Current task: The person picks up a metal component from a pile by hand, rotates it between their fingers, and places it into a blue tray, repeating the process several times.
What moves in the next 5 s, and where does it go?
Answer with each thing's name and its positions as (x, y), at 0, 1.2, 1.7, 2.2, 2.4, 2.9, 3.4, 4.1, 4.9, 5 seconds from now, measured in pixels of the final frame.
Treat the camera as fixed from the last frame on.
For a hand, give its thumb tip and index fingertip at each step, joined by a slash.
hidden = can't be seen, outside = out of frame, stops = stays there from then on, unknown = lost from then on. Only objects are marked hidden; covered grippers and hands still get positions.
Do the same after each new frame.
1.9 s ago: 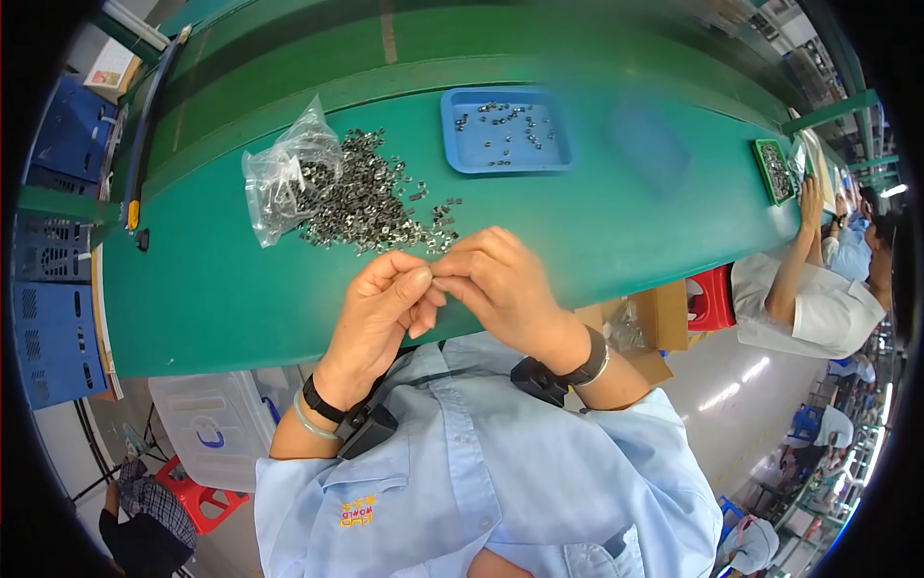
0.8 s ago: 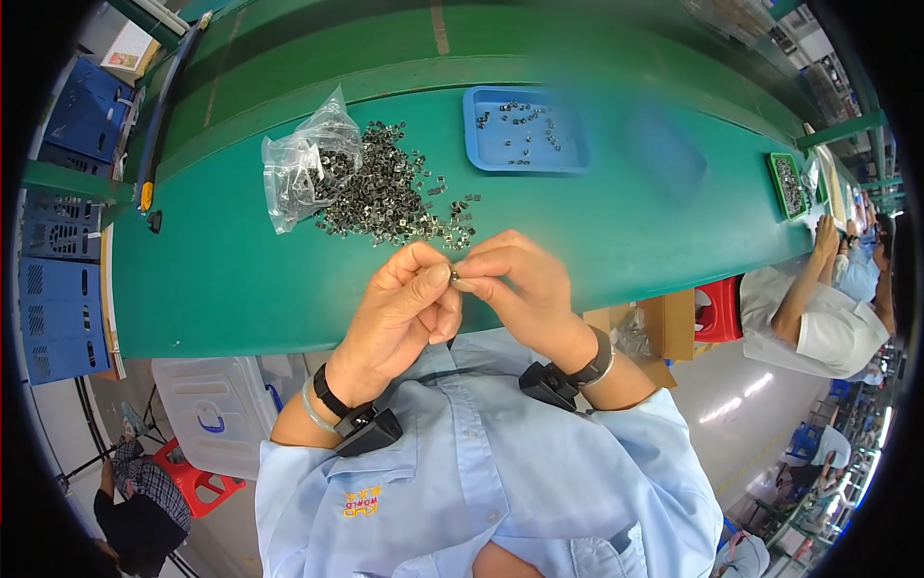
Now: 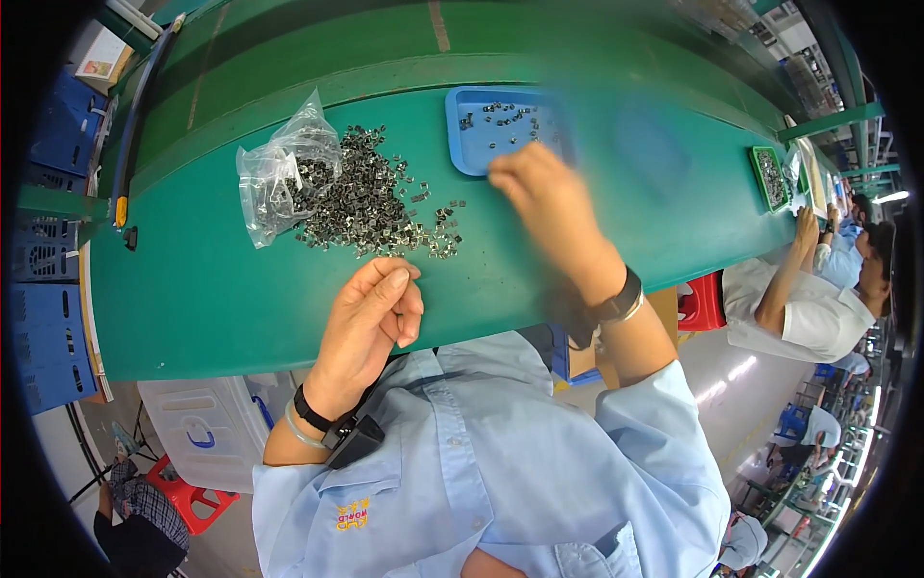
small metal clip: (462, 204) (462, 204) (462, 204) (462, 204) (462, 204) (462, 204) (455, 202) (439, 273) stops
left hand: (397, 268)/(415, 272) (426, 264)/(440, 266) unknown
right hand: (497, 184)/(501, 168) (457, 275)/(460, 262) (453, 285)/(457, 275) (454, 287)/(458, 274) (453, 287)/(457, 276) (492, 193)/(498, 182) (468, 207)/(468, 194) (453, 277)/(456, 265) stops

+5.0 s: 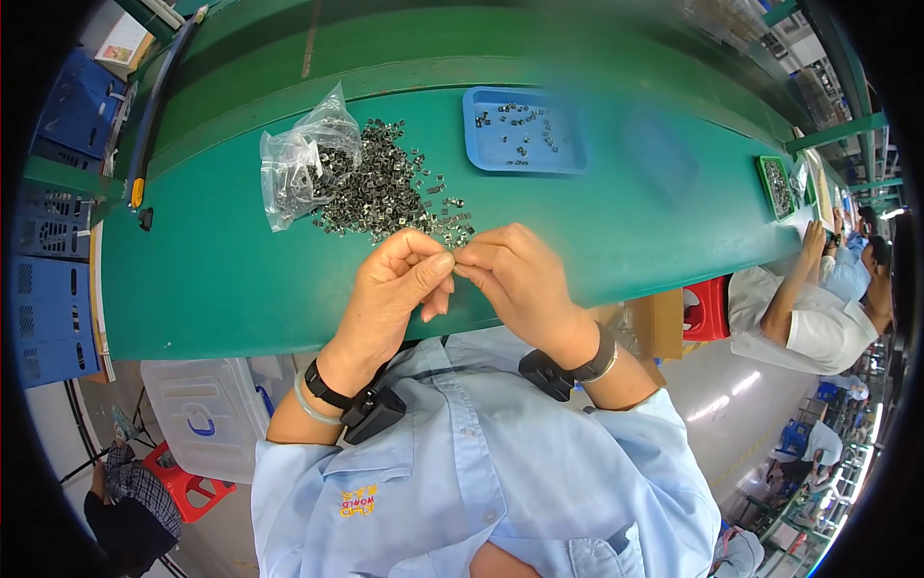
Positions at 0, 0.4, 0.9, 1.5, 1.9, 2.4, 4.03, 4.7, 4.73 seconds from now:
small metal clip: hidden hidden hidden (470, 214) (457, 241) (459, 258) (463, 275) hidden hidden
right hand: (462, 268)/(463, 258) (463, 282)/(469, 268) (467, 263)/(472, 256) (483, 220)/(484, 206) (474, 253)/(475, 238) (473, 265)/(475, 254) (467, 281)/(473, 275) (525, 158)/(534, 150) (517, 179)/(524, 169)

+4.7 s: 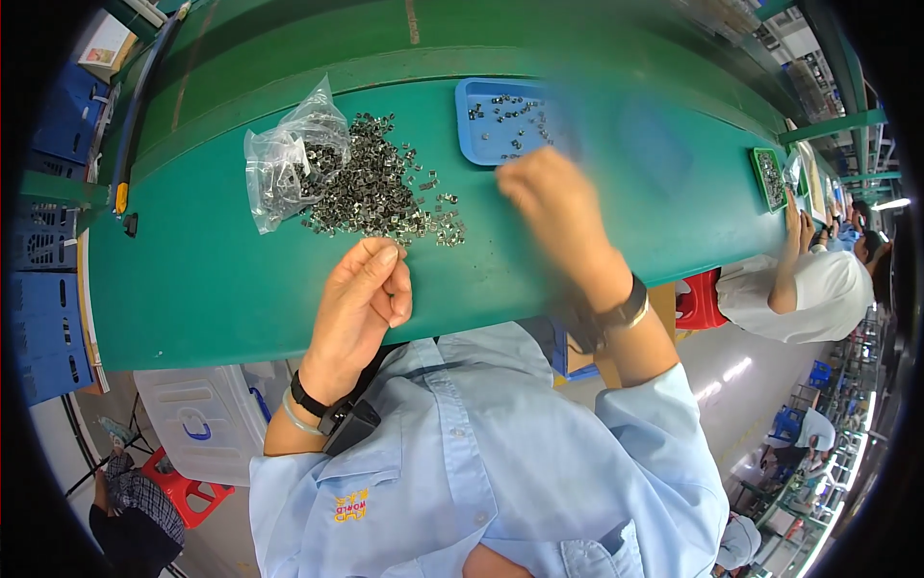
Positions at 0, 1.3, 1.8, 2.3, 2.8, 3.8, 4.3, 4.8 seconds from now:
small metal clip: hidden (454, 267) (454, 269) (455, 275) (458, 268) (518, 125) hidden hidden
small metal clip: hidden hidden hidden hidden hidden hidden (461, 226) (459, 255)
left hand: (386, 247)/(400, 252) (439, 262)/(456, 273) (436, 263)/(455, 271) (441, 264)/(447, 274) (441, 261)/(446, 270) (404, 248)/(419, 253) (412, 254)/(423, 260) (444, 244)/(458, 255)
right hand: (512, 173)/(520, 162) (468, 279)/(470, 266) (465, 279)/(471, 269) (463, 288)/(468, 278) (464, 279)/(470, 268) (518, 143)/(525, 135) (474, 236)/(476, 222) (471, 266)/(473, 250)

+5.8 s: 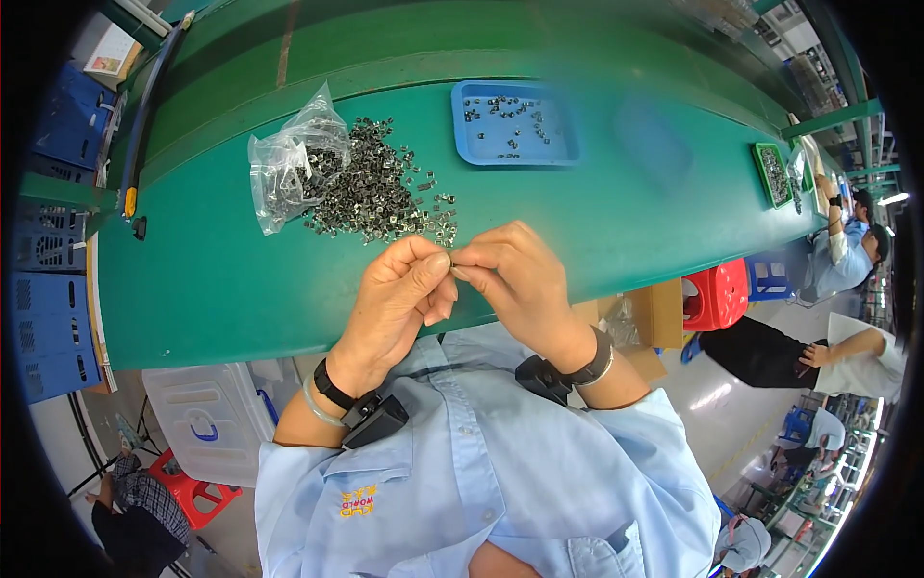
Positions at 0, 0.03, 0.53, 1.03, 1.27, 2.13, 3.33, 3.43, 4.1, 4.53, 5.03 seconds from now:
small metal clip: hidden hidden hidden hidden hidden (456, 211) (443, 250) (441, 248) (433, 258) (435, 278) (448, 261)
left hand: (438, 254)/(445, 264) (438, 254)/(444, 264) (435, 246)/(443, 258) (432, 259)/(437, 272) (434, 254)/(441, 266) (406, 253)/(419, 256) (430, 243)/(445, 253) (425, 243)/(440, 253) (420, 249)/(433, 259) (425, 267)/(428, 271) (436, 254)/(435, 263)
right hand: (461, 271)/(463, 259) (461, 271)/(463, 259) (459, 265)/(464, 252) (456, 278)/(462, 268) (455, 273)/(461, 263) (468, 216)/(468, 208) (455, 258)/(458, 247) (451, 257)/(454, 246) (446, 265)/(447, 253) (445, 284)/(447, 271) (457, 273)/(456, 260)

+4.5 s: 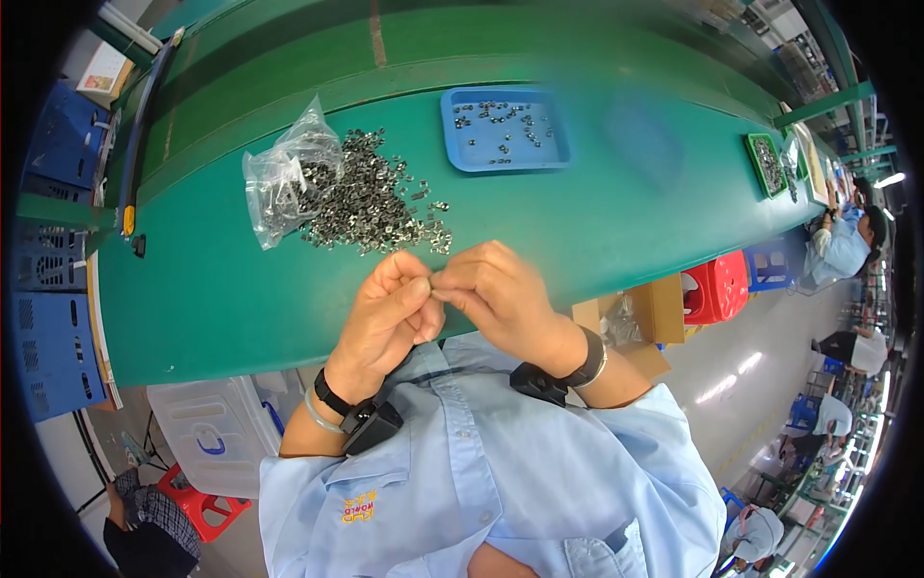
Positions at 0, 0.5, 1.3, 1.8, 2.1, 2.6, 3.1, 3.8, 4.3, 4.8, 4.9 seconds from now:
small metal clip: (432, 286) (445, 269) (438, 289) hidden hidden hidden hidden hidden hidden hidden hidden
small metal clip: hidden hidden hidden hidden hidden (464, 214) (463, 235) (480, 210) (493, 198) (477, 224) (462, 243)
left hand: (421, 275)/(425, 280) (432, 262)/(431, 271) (424, 283)/(424, 290) (394, 265)/(412, 275) (386, 272)/(401, 280) (409, 262)/(423, 266) (453, 238)/(460, 232) (430, 228)/(434, 223) (400, 231)/(404, 226) (437, 251)/(444, 249) (444, 250)/(452, 251)
right hand: (443, 292)/(443, 278) (454, 280)/(452, 267) (447, 295)/(449, 287) (511, 171)/(510, 164) (481, 193)/(481, 178) (469, 227)/(464, 211) (474, 245)/(466, 225) (493, 213)/(485, 207) (521, 200)/(514, 188) (487, 232)/(490, 217) (479, 250)/(479, 234)

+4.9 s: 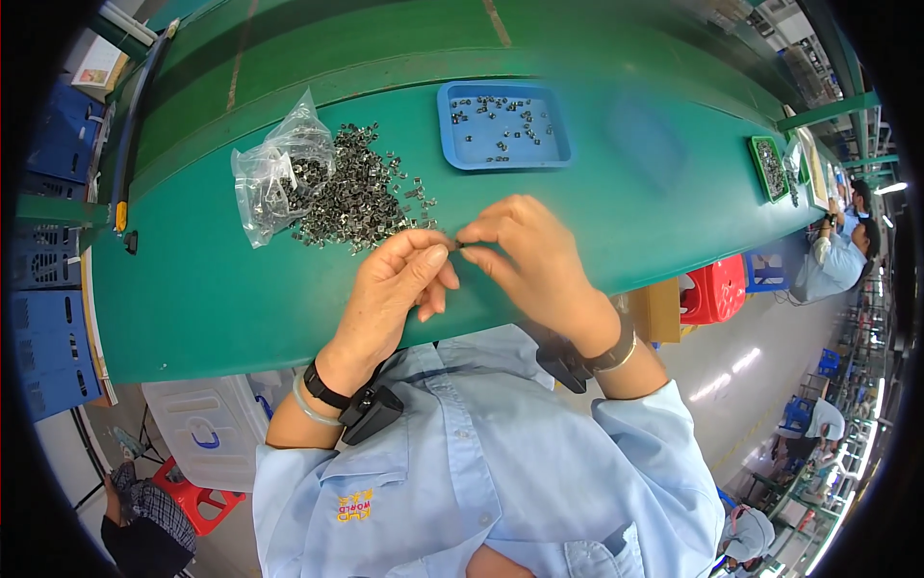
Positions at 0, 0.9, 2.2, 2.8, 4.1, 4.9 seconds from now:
small metal clip: (456, 244) (443, 265) (446, 266) (445, 280) hidden hidden
small metal clip: hidden hidden hidden hidden (431, 219) (443, 263)
left hand: (437, 251)/(445, 251) (423, 253)/(437, 260) (425, 261)/(433, 265) (428, 271)/(432, 279) (399, 251)/(414, 256) (428, 258)/(441, 264)
right hand: (474, 251)/(474, 235) (452, 271)/(453, 253) (453, 275)/(457, 263) (450, 286)/(455, 279) (442, 228)/(441, 213) (458, 266)/(450, 244)

